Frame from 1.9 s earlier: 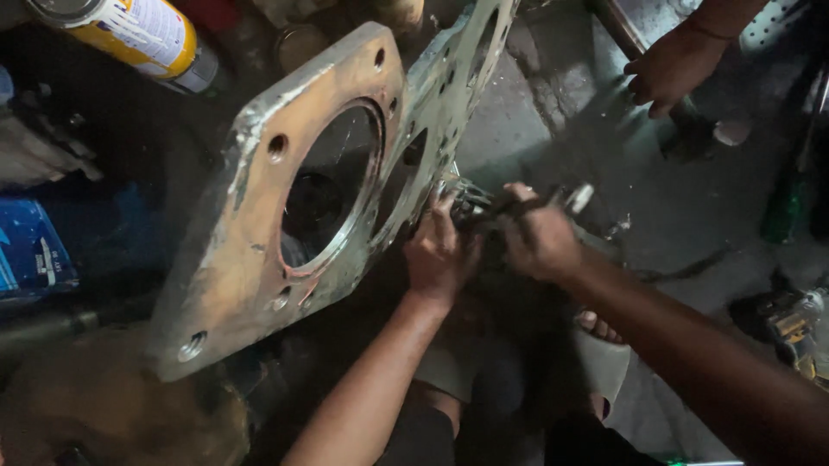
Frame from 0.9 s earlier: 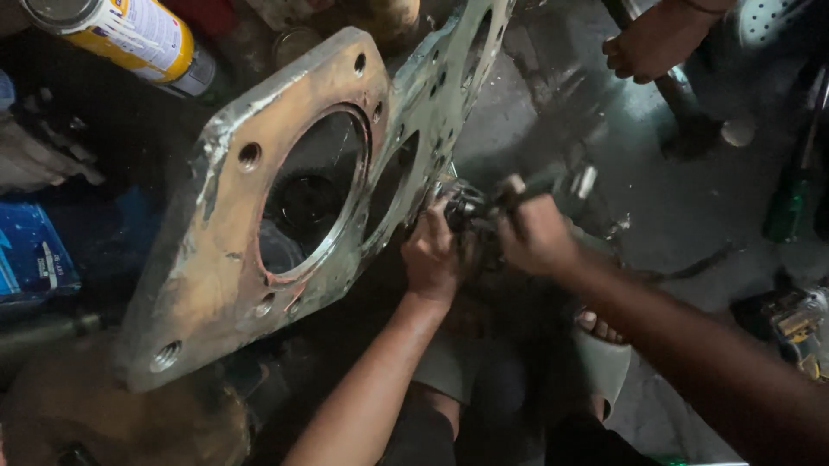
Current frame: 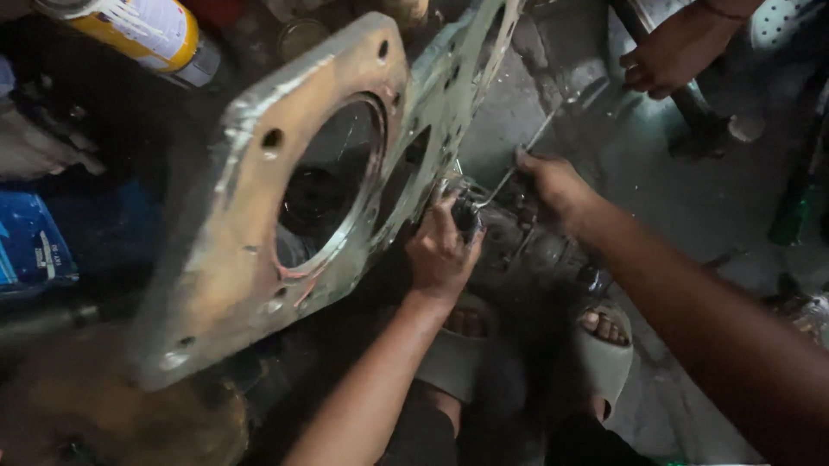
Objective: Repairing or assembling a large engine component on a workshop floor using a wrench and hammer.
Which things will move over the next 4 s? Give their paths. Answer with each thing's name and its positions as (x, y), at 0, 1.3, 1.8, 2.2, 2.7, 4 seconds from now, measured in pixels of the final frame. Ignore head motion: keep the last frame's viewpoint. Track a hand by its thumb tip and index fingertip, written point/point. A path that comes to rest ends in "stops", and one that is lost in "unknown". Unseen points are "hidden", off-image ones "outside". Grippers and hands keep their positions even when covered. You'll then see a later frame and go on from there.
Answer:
long steel ring wrench: (528, 146) (541, 146) (540, 133) (512, 237) (525, 153) (520, 146)
right hand: (517, 150)/(506, 170) (523, 159)/(514, 165) (516, 159)/(509, 161) (489, 241)/(492, 210) (518, 156)/(513, 170) (507, 151)/(499, 158)

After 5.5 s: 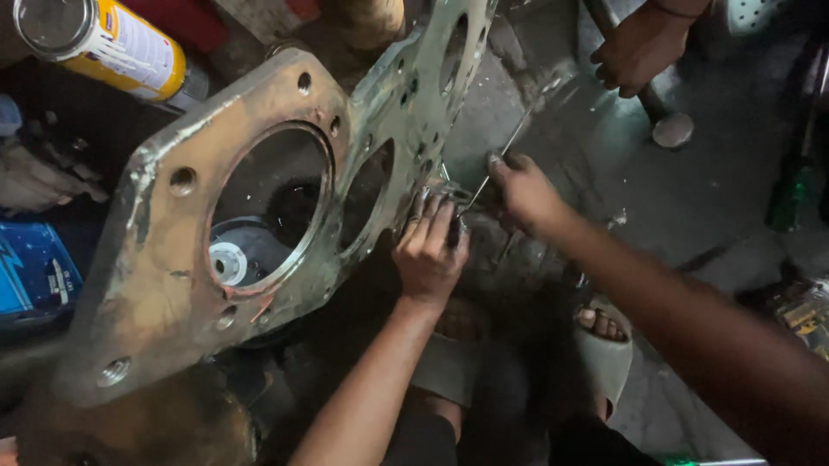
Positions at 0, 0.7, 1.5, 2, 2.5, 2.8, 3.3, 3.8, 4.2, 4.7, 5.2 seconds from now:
long steel ring wrench: (508, 146) (503, 147) (506, 155) (519, 174) (508, 153) (507, 154) (515, 149) (512, 143) (516, 151) (517, 201) (519, 196)
right hand: (493, 148)/(488, 156) (491, 158)/(487, 175) (496, 160)/(490, 180) (493, 194)/(490, 193) (499, 156)/(491, 174) (495, 157)/(488, 170) (493, 173)/(487, 192) (496, 170)/(492, 172) (495, 165)/(489, 176) (484, 205)/(486, 198) (489, 203)/(487, 194)

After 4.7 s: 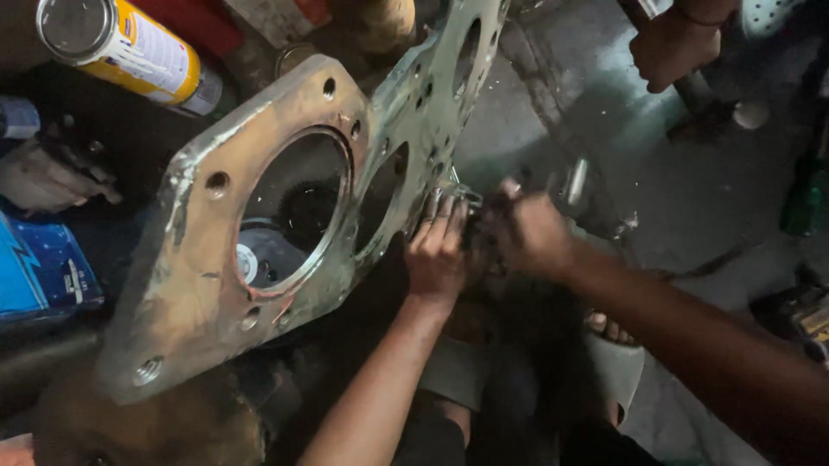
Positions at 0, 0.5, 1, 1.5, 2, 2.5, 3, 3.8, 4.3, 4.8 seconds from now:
long steel ring wrench: (525, 203) (527, 198) (524, 149) (523, 157) (536, 183) (527, 204) (519, 159) (536, 150) (526, 207) (523, 153)
right hand: (492, 207)/(494, 200) (496, 205)/(494, 196) (509, 170)/(507, 170) (511, 158)/(513, 167) (504, 191)/(500, 196) (509, 207)/(494, 212) (513, 164)/(502, 176) (513, 177)/(508, 173) (497, 216)/(494, 206) (508, 166)/(501, 176)

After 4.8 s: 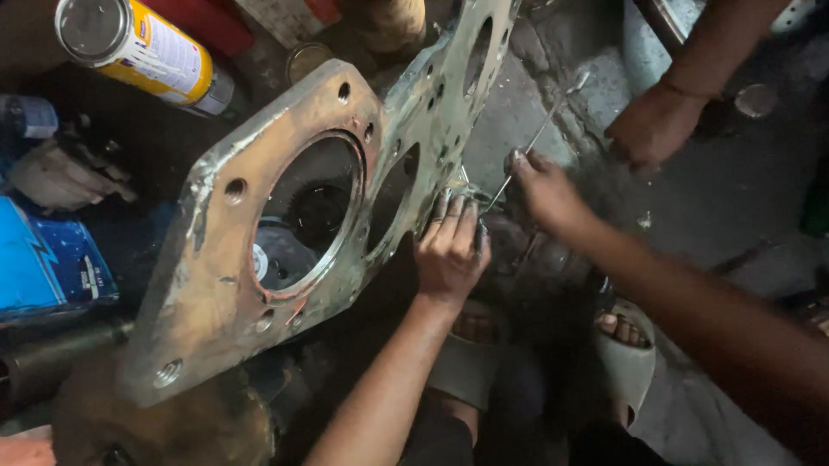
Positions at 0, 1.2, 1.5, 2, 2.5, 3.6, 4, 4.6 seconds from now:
long steel ring wrench: (530, 148) (512, 249) (542, 159) (539, 154) (531, 239) (510, 235) (536, 144) (516, 205)
left hand: (478, 227)/(470, 200) (485, 224)/(468, 199) (488, 229)/(470, 198) (485, 226)/(472, 202) (493, 234)/(470, 203) (476, 224)/(467, 196) (488, 225)/(445, 182) (485, 220)/(446, 186)
right hand: (514, 160)/(507, 171) (496, 234)/(495, 215) (519, 177)/(516, 185) (510, 179)/(515, 174) (502, 243)/(499, 230) (497, 243)/(493, 222) (513, 167)/(508, 167) (490, 219)/(490, 203)

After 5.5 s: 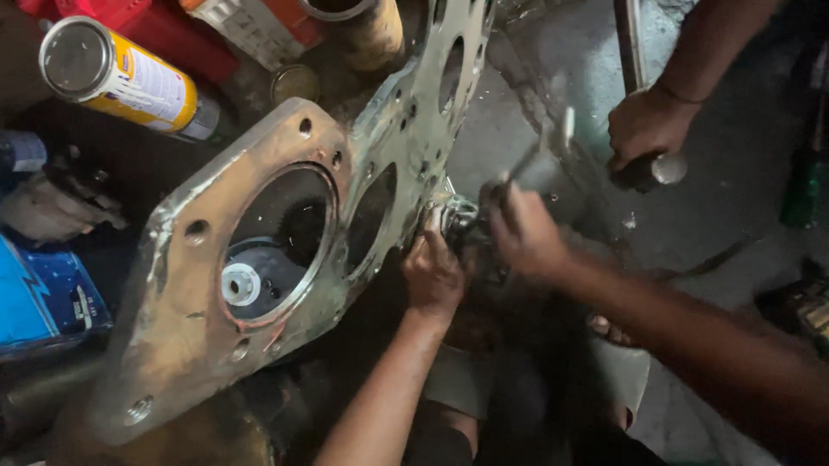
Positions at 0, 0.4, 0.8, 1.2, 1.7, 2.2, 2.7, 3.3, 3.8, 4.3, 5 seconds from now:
long steel ring wrench: (514, 175) (524, 166) (514, 228) (523, 156) (521, 202) (514, 159) (506, 162) (515, 162) (520, 220) (516, 162) (531, 210)
right hand: (491, 200)/(489, 192) (502, 191)/(499, 195) (495, 218)/(489, 207) (507, 175)/(502, 181) (500, 213)/(496, 212) (503, 173)/(496, 178) (487, 174)/(486, 185) (493, 192)/(491, 189) (497, 237)/(498, 222) (502, 176)/(496, 179) (498, 229)/(497, 222)

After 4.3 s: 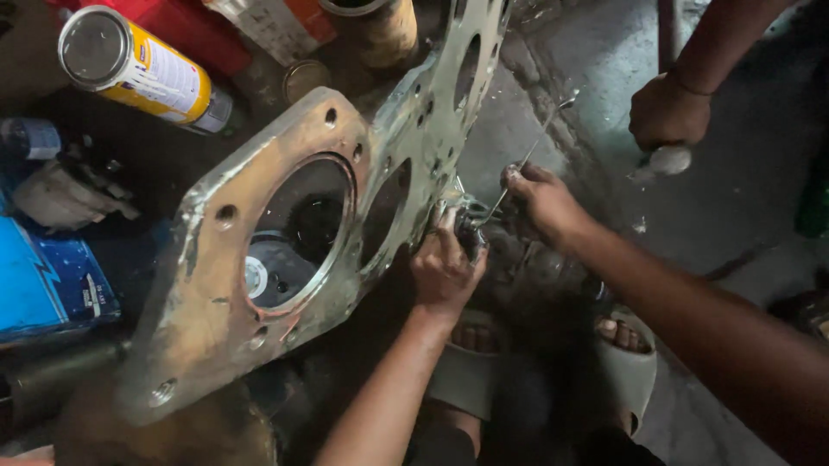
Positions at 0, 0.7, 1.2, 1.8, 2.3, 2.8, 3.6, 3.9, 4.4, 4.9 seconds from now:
long steel ring wrench: (523, 160) (538, 209) (534, 176) (532, 224) (514, 251) (520, 165) (518, 188) (520, 157) (497, 278) (530, 165)
left hand: (478, 234)/(452, 207) (485, 238)/(447, 208) (482, 241)/(451, 211) (482, 235)/(453, 207) (479, 239)/(460, 216) (480, 239)/(465, 216) (468, 231)/(464, 213) (471, 235)/(464, 214) (461, 230)/(463, 211) (482, 236)/(463, 210)
right hand: (509, 174)/(503, 177) (504, 227)/(503, 220) (511, 202)/(507, 192) (506, 232)/(499, 224) (488, 249)/(486, 227) (489, 213)/(490, 207) (493, 224)/(492, 215) (495, 189)/(490, 194) (497, 257)/(489, 237) (497, 207)/(495, 206)

